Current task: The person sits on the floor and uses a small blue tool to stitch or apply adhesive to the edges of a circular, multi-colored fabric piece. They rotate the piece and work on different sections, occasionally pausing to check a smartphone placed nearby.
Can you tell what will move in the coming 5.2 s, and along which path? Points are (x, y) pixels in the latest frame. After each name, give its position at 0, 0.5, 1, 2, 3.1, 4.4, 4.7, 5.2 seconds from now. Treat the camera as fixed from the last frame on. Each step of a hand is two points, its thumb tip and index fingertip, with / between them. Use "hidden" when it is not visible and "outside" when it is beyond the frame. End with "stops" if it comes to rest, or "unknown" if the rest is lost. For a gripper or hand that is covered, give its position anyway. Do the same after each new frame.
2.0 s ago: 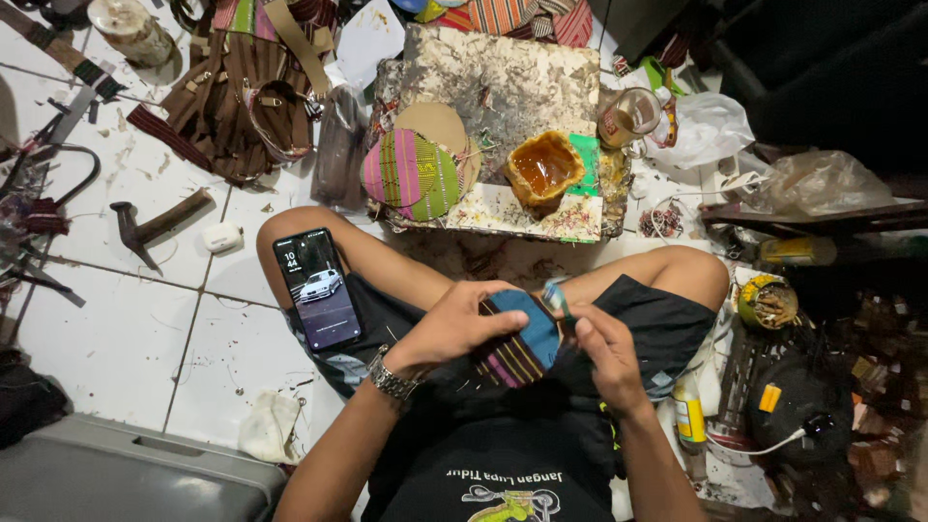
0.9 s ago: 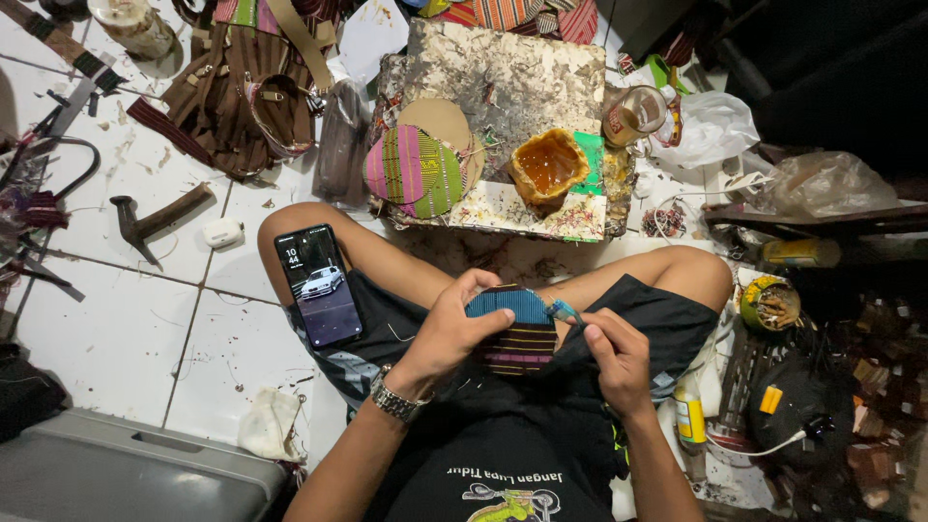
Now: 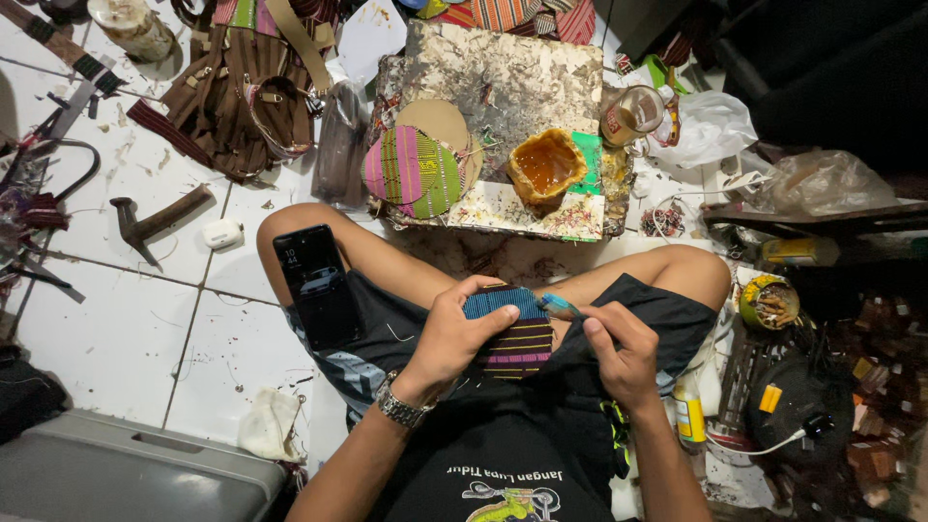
round blue, brown and purple striped fabric piece: (508, 332) (503, 325) (497, 319) (504, 377) (509, 361) (508, 365) (506, 362) (514, 360)
left hand: (518, 313)/(508, 286) (511, 310)/(494, 282) (504, 303)/(485, 276) (533, 350)/(533, 349) (533, 347)/(538, 326) (532, 351)/(535, 330) (523, 349)/(523, 332) (535, 334)/(536, 314)
right hand: (588, 316)/(574, 307) (592, 322)/(576, 314) (593, 333)/(576, 323) (604, 326)/(591, 316) (597, 317)/(588, 308) (612, 324)/(600, 315) (609, 328)/(599, 320) (601, 323)/(592, 315)

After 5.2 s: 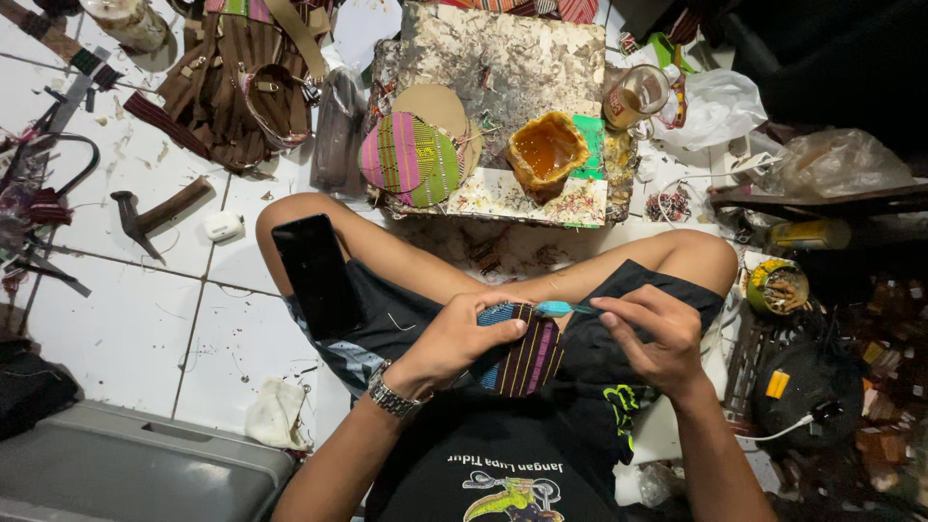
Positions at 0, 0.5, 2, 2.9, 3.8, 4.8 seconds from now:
round blue, brown and purple striped fabric piece: (515, 349) (513, 352) (505, 332) (502, 327) (514, 348) (513, 334)
blue toothbrush: (586, 309) (586, 313) (598, 214) (585, 176) (574, 299) (591, 304)
left hand: (535, 323)/(537, 303) (535, 323)/(542, 305) (520, 318)/(518, 291) (511, 310)/(501, 300) (541, 327)/(539, 321) (525, 318)/(524, 284)
right hand: (603, 311)/(594, 303) (606, 312)/(595, 304) (616, 238)/(611, 215) (597, 193)/(596, 190) (589, 302)/(578, 290) (605, 309)/(596, 300)

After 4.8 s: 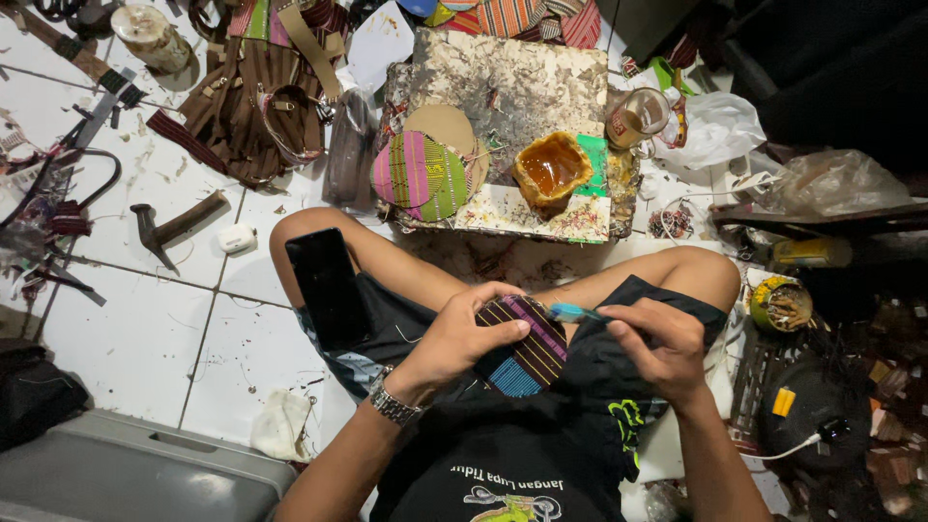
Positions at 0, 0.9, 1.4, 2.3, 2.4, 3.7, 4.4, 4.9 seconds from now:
round blue, brown and purple striped fabric piece: (519, 345) (513, 366) (511, 358) (527, 363) (529, 368) (529, 363) (536, 367) (532, 376)
blue toothbrush: (596, 316) (591, 320) (599, 323) (611, 320) (595, 320) (622, 325) (601, 325) (590, 326)
left hand: (531, 330)/(530, 297) (543, 352)/(547, 344) (536, 345)/(539, 330) (534, 343)/(536, 320) (541, 346)/(544, 322) (541, 350)/(547, 324) (546, 347)/(550, 324) (547, 359)/(554, 339)
right hand: (610, 321)/(600, 312) (611, 319)/(603, 313) (619, 322)/(609, 316) (622, 323)/(613, 314) (610, 321)/(600, 312) (641, 326)/(631, 319) (620, 330)/(604, 321) (610, 327)/(601, 320)

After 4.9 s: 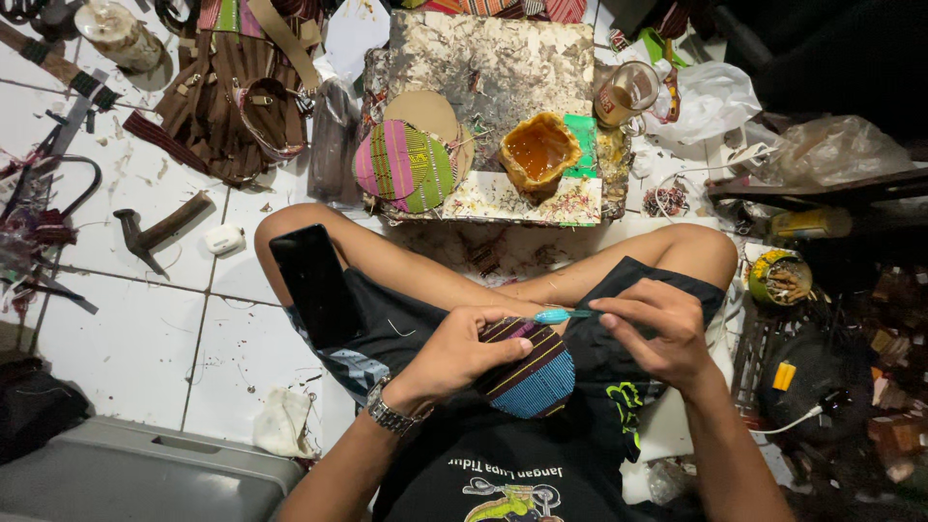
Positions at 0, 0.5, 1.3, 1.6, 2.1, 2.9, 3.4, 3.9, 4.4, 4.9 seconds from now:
round blue, brown and purple striped fabric piece: (525, 367) (518, 357) (510, 347) (508, 346) (507, 331) (515, 354) stops
blue toothbrush: (583, 313) (598, 319) (577, 164) (575, 166) (596, 229) (584, 300) (589, 302) (591, 302) (602, 305) (600, 302)
left hand: (539, 349)/(546, 329) (527, 334)/(529, 316) (511, 328)/(515, 304) (510, 329)/(512, 307) (507, 315)/(512, 295) (522, 336)/(530, 320) (517, 333)/(517, 310) (522, 336)/(528, 320) (517, 332)/(512, 312) (525, 339)/(528, 320)
right hand: (603, 314)/(593, 307) (619, 317)/(607, 310) (592, 179)/(589, 175) (587, 181)/(583, 179) (612, 242)/(605, 238) (604, 303)/(593, 297) (607, 304)/(593, 298) (608, 303)/(599, 296) (619, 309)/(607, 300) (616, 306)/(607, 297)

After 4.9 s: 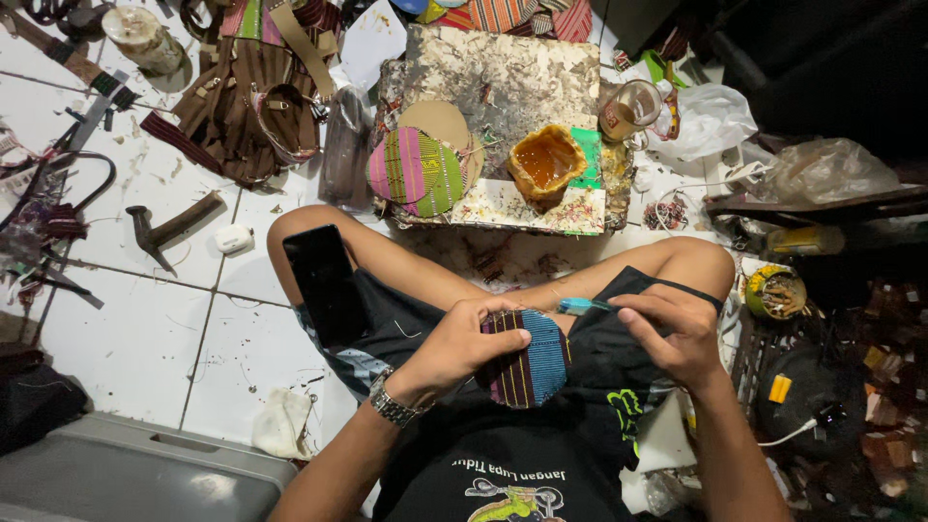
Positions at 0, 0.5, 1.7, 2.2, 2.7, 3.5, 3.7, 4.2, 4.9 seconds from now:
round blue, brown and purple striped fabric piece: (523, 358) (523, 362) (525, 360) (526, 369) (525, 367) (510, 341) (511, 332) stops
blue toothbrush: (605, 306) (598, 312) (583, 310) (572, 311) (582, 314) (622, 311) (631, 267) (587, 184) (601, 227)
left hand: (531, 340)/(534, 322) (539, 343)/(546, 325) (536, 339)/(542, 315) (546, 349)/(552, 330) (545, 344)/(551, 327) (514, 323)/(511, 305) (511, 324)/(494, 311) (524, 324)/(526, 297) (522, 316)/(523, 296)
right hand: (621, 310)/(611, 302) (616, 312)/(606, 307) (600, 310)/(592, 302) (593, 311)/(586, 305) (607, 313)/(600, 310) (635, 312)/(621, 305) (646, 285)/(637, 271) (601, 203)/(596, 190) (617, 242)/(613, 237)

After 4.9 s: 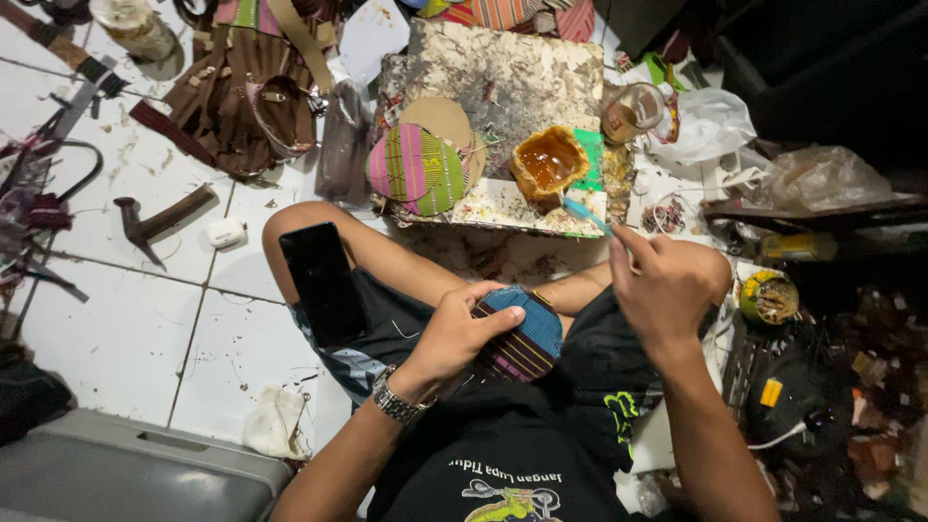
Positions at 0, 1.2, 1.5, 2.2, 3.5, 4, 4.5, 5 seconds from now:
round blue, brown and purple striped fabric piece: (516, 334) (513, 339) (520, 346) (500, 314) (534, 324) (567, 290) (732, 90) outside
blue toothbrush: (603, 226) (604, 310) (588, 300) (606, 323) (578, 292) (623, 283) (849, 197) outside
left hand: (524, 315)/(525, 295) (521, 316)/(521, 298) (531, 329)/(530, 310) (499, 292)/(495, 276) (456, 264)/(505, 260) (456, 265)/(462, 247) (493, 284)/(490, 258) (502, 280)/(495, 256)
right hand: (620, 241)/(616, 237) (618, 314)/(608, 307) (604, 303)/(594, 295) (618, 322)/(609, 315) (542, 326)/(546, 292) (580, 305)/(590, 284) (742, 179)/(910, 80) outside

